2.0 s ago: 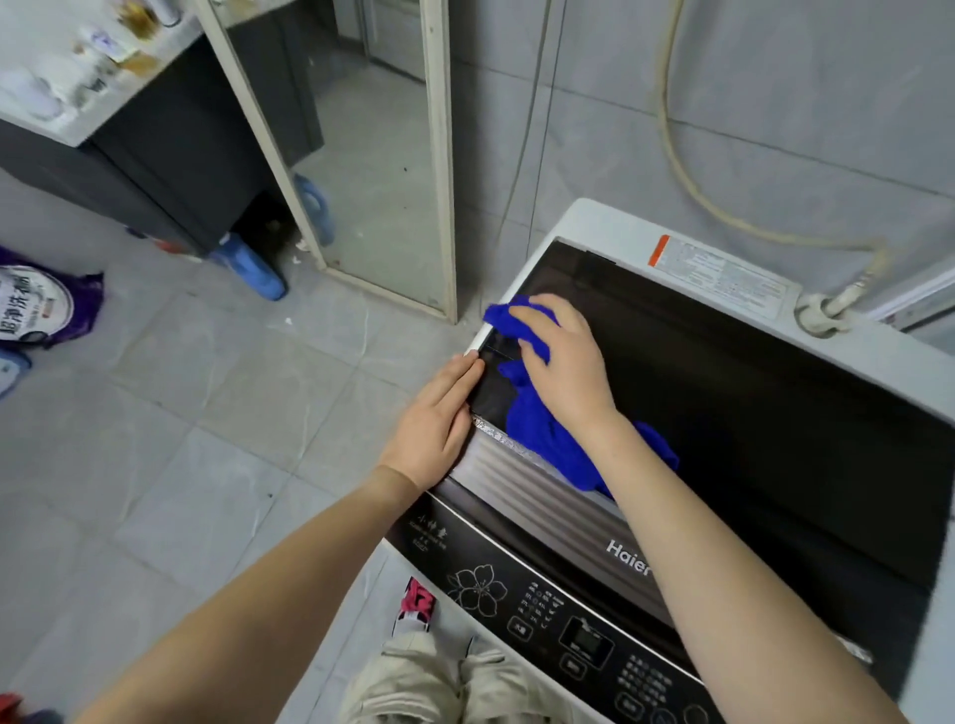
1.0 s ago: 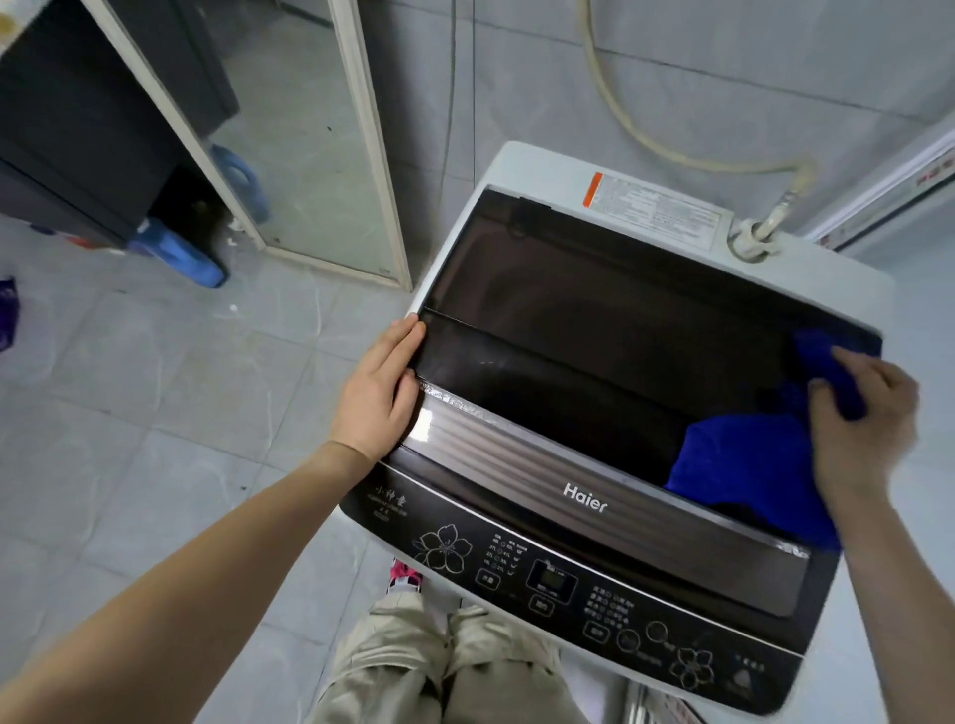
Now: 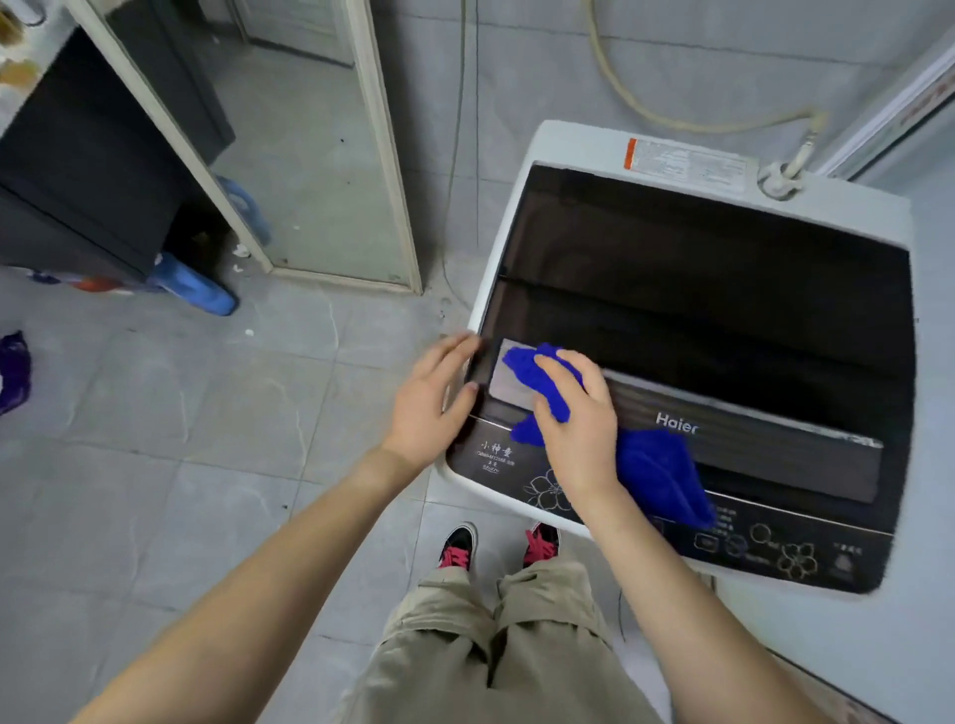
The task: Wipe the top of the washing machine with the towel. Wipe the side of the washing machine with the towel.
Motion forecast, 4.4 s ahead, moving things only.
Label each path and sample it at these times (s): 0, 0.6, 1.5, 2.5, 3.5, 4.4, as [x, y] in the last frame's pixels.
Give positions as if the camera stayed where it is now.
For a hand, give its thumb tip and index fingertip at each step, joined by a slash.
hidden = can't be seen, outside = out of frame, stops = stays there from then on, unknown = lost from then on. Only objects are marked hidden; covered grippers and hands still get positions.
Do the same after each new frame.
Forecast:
blue towel: [645, 463] [640, 506] [838, 562] [441, 417] [638, 541] [655, 580]
left hand: [468, 383]/[475, 343] [517, 395]/[525, 351] [553, 436]/[545, 385] [389, 427]/[408, 397] [502, 485]/[530, 444] [510, 503]/[521, 479]
right hand: [544, 401]/[541, 359] [560, 418]/[569, 378] [866, 529]/[886, 494] [453, 421]/[459, 378] [685, 487]/[697, 453] [708, 566]/[716, 559]

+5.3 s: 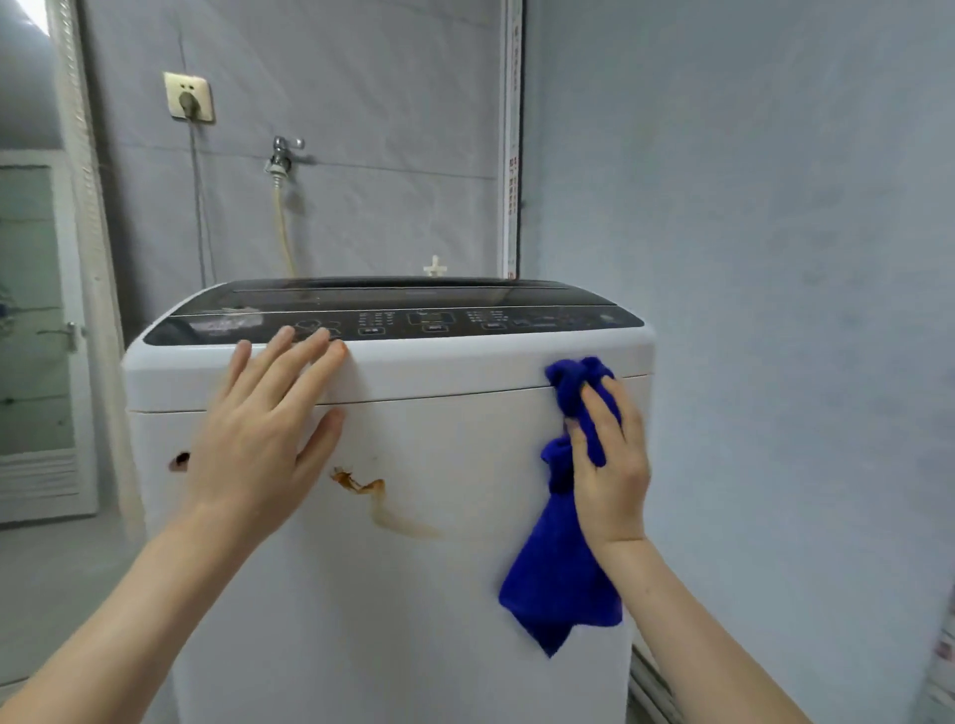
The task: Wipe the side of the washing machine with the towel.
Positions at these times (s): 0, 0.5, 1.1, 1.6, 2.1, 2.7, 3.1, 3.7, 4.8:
blue towel: [563, 530] [604, 538] [568, 466] [533, 477] [434, 509] [392, 514] [346, 516] [303, 522] [312, 647]
left hand: [333, 402]/[331, 344] [358, 398]/[351, 342] [337, 421]/[340, 358] [281, 454]/[278, 399] [245, 515]/[230, 446] [230, 532]/[179, 457] [218, 538]/[149, 455] [172, 540]/[123, 475] [163, 546]/[135, 479]
right hand: [576, 423]/[587, 388] [613, 438]/[622, 401] [577, 353]/[580, 319] [521, 364]/[514, 330] [387, 403]/[366, 370] [353, 399]/[321, 378] [269, 397]/[235, 379] [241, 408]/[195, 395] [301, 506]/[267, 485]

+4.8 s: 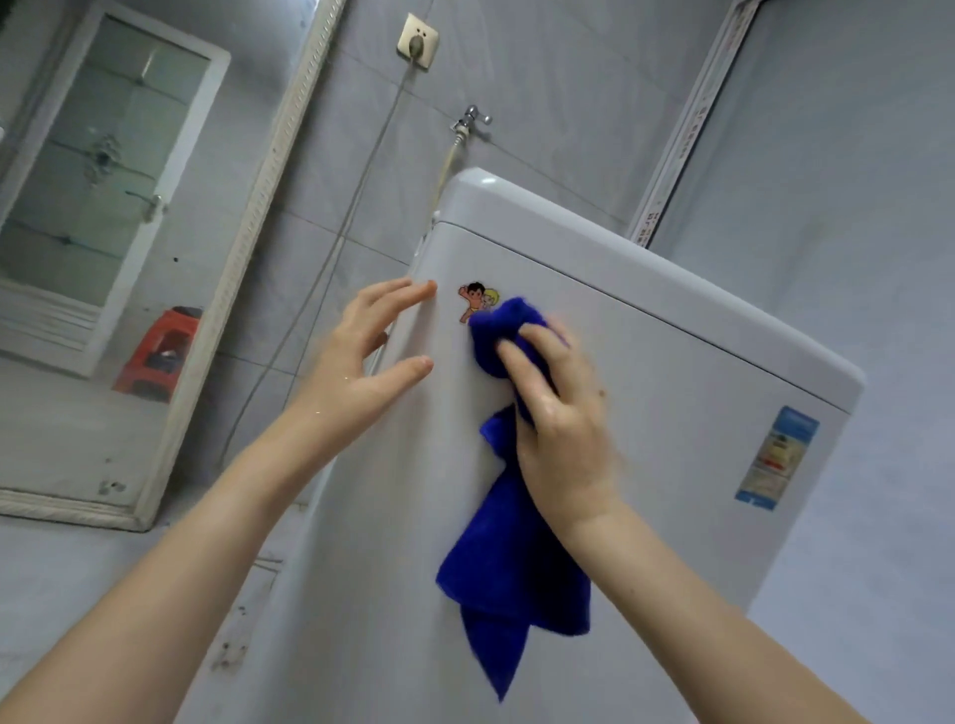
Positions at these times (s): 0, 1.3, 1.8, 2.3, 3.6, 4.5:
blue towel: [507, 522] [541, 512] [551, 534] [553, 500] [589, 585] [639, 624]
left hand: [429, 359]/[434, 285] [451, 364]/[434, 282] [464, 378]/[481, 314] [461, 380]/[481, 314] [511, 407]/[539, 350] [519, 414]/[545, 356]
right hand: [542, 384]/[521, 350] [587, 383]/[600, 347] [608, 402]/[630, 372] [633, 335]/[652, 330] [660, 448]/[665, 472] [693, 490]/[697, 505]

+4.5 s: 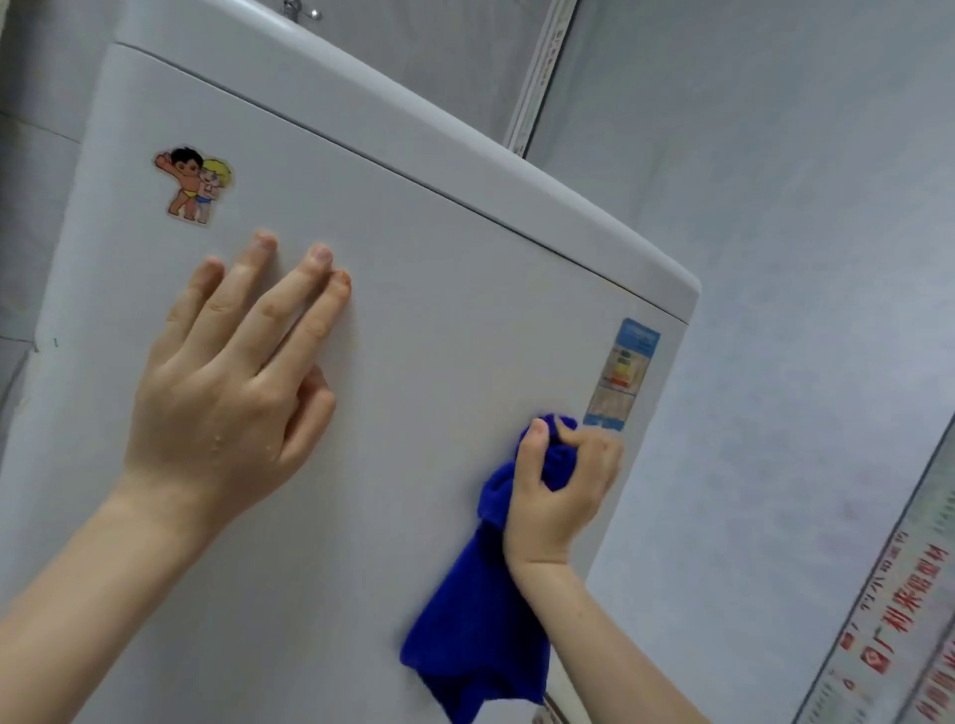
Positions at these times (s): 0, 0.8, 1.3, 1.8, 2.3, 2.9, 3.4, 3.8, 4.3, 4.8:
blue towel: [485, 582] [562, 476] [567, 475] [580, 486] [596, 498] [536, 575] [481, 581] [438, 666] [406, 684] [442, 650]
left hand: [300, 352]/[325, 267] [313, 354]/[337, 266] [327, 364]/[342, 262] [367, 362]/[394, 272] [369, 372]/[396, 282] [377, 394]/[399, 303] [352, 423]/[399, 355] [311, 462]/[361, 402] [306, 463]/[356, 402] [279, 493]/[332, 428]
right hand: [539, 421]/[545, 437] [641, 313]/[642, 338] [647, 316]/[646, 341] [661, 342]/[658, 362] [672, 351]/[670, 369] [623, 435]/[618, 457] [567, 431]/[566, 446] [562, 521]/[554, 537] [545, 533]/[537, 551] [552, 496]/[553, 513]

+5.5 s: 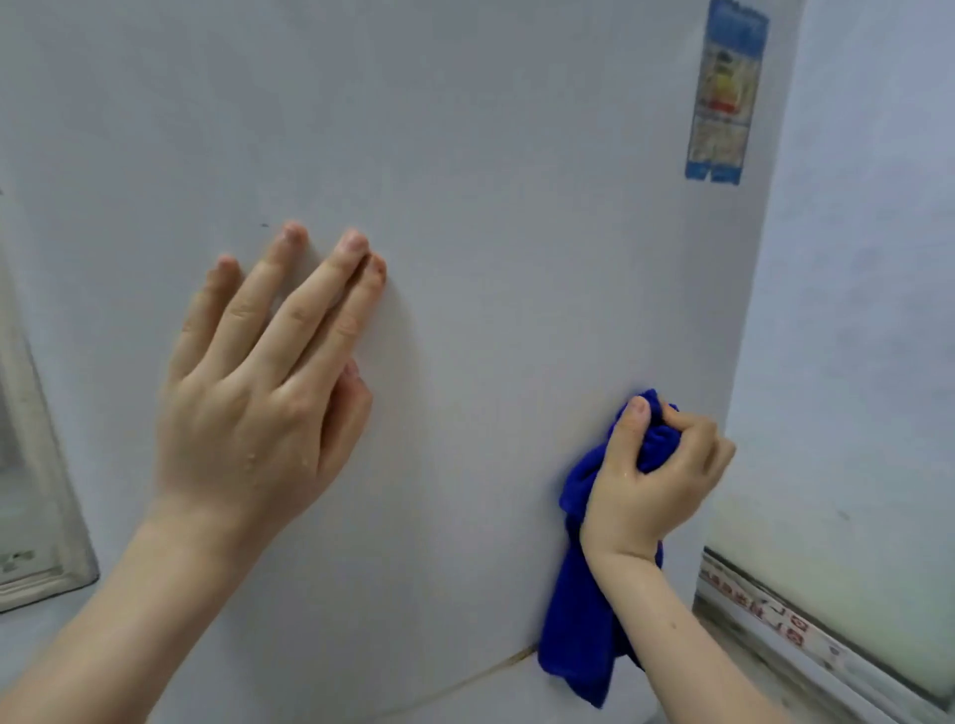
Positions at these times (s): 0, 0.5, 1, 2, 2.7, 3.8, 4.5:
blue towel: [582, 575] [483, 563] [495, 498] [280, 482] [280, 535] [232, 475] [147, 378]
left hand: [330, 345]/[354, 256] [269, 368]/[302, 283] [195, 377]/[173, 258] [116, 423]/outside [40, 459]/outside [75, 531]/[67, 394] [126, 478]/[68, 361]
right hand: [637, 400]/[647, 415] [475, 336]/[500, 338] [409, 273]/[433, 292] [289, 148]/[335, 177] [199, 276]/[242, 266] [125, 213]/[168, 214] outside/[31, 48]

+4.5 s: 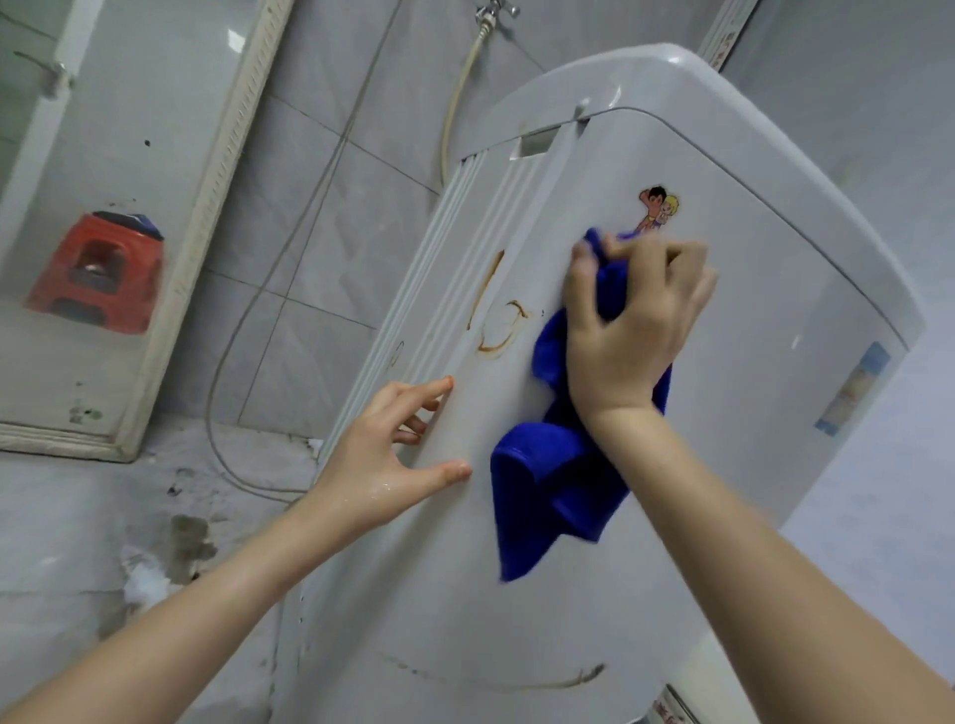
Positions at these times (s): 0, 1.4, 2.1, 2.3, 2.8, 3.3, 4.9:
blue towel: [564, 440] [544, 507] outside [488, 602] [524, 690] [536, 625] [610, 656]
left hand: [470, 469]/[450, 377] [448, 467]/[450, 382] [442, 469]/[445, 386] [442, 464]/[446, 386] [429, 508]/[431, 424] [452, 547]/[463, 443] [511, 535]/[555, 502]
right hand: [590, 252]/[603, 264] [569, 328]/[577, 340] [410, 586]/[413, 575] [478, 455]/[489, 451] [477, 548]/[484, 541] [526, 538]/[527, 527] [688, 555]/[687, 561]

